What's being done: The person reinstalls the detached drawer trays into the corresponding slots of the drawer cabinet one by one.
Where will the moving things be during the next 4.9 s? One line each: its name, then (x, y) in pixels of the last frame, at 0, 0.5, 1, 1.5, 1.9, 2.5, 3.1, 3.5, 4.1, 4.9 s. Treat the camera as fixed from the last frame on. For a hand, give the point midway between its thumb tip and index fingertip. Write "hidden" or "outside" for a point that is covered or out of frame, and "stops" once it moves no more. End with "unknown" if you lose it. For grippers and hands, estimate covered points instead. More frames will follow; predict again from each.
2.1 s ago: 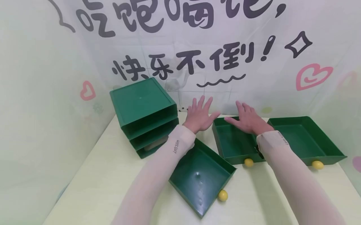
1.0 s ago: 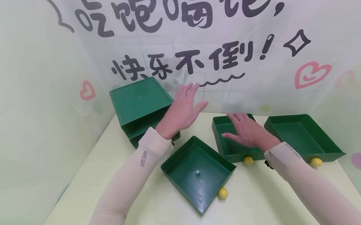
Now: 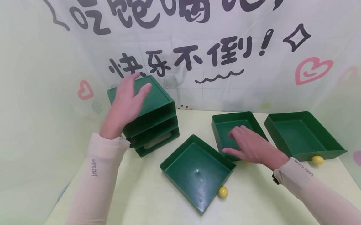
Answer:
green drawer tray with yellow knob: (197, 173) (197, 173) (197, 173) (197, 173) (197, 173) (197, 173) (197, 173) (196, 171) (193, 172) (190, 170)
left hand: (140, 77) (118, 79) (103, 78) (102, 82) unknown
right hand: (223, 145) (224, 152) (224, 161) (226, 168) (226, 178) (222, 192) (218, 195) (217, 193) (209, 195) (208, 191)

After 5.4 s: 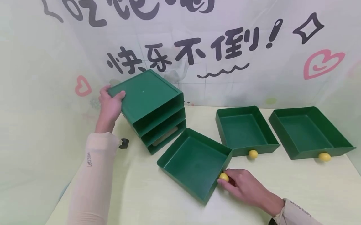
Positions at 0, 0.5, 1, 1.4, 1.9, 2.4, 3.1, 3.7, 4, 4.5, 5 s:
green drawer tray with yellow knob: (195, 165) (193, 160) (190, 156) (190, 156) (189, 154) (187, 153) (186, 151) (184, 149) stops
right hand: (218, 183) (213, 179) (210, 175) (210, 174) (208, 172) (208, 173) (207, 170) (204, 168) (204, 168) (202, 165) (203, 163)

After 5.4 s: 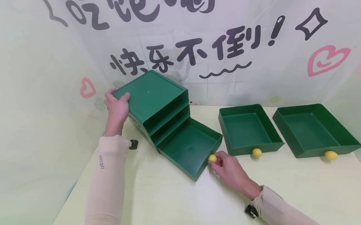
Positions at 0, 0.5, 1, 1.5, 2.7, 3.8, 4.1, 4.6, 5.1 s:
green drawer tray with yellow knob: (187, 146) (185, 144) (184, 143) (183, 143) (182, 141) (180, 141) (180, 140) (179, 139) (177, 138)
right hand: (205, 161) (204, 157) (201, 156) (198, 155) (193, 153) (189, 151) (187, 150) (185, 148) (181, 146)

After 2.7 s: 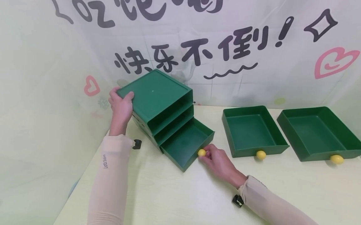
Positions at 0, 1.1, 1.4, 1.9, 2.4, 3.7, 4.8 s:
green drawer tray with yellow knob: (185, 142) (184, 141) (183, 141) (182, 140) (181, 139) (179, 138) (178, 136)
right hand: (197, 154) (192, 151) (190, 150) (188, 148) (185, 146) (181, 143) (177, 140)

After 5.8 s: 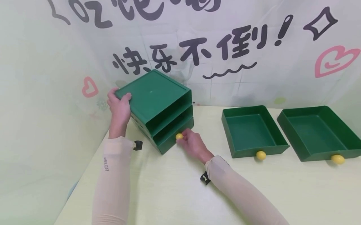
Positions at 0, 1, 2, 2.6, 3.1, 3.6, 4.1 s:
right hand: (175, 139) (173, 139) (177, 138) (201, 137) (221, 133) (249, 136) (259, 144)

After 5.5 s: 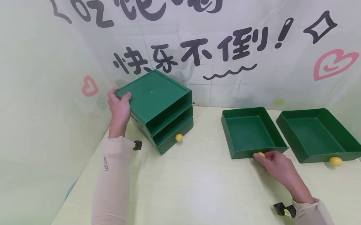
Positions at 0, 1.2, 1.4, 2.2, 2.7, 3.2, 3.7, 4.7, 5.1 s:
green drawer tray with yellow knob: (253, 133) (253, 133) (253, 132) (254, 132) (255, 131) (254, 131) (251, 130) (239, 131) (233, 133)
right hand: (253, 159) (250, 161) (250, 161) (253, 158) (255, 154) (256, 153) (254, 152) (248, 153) (245, 155)

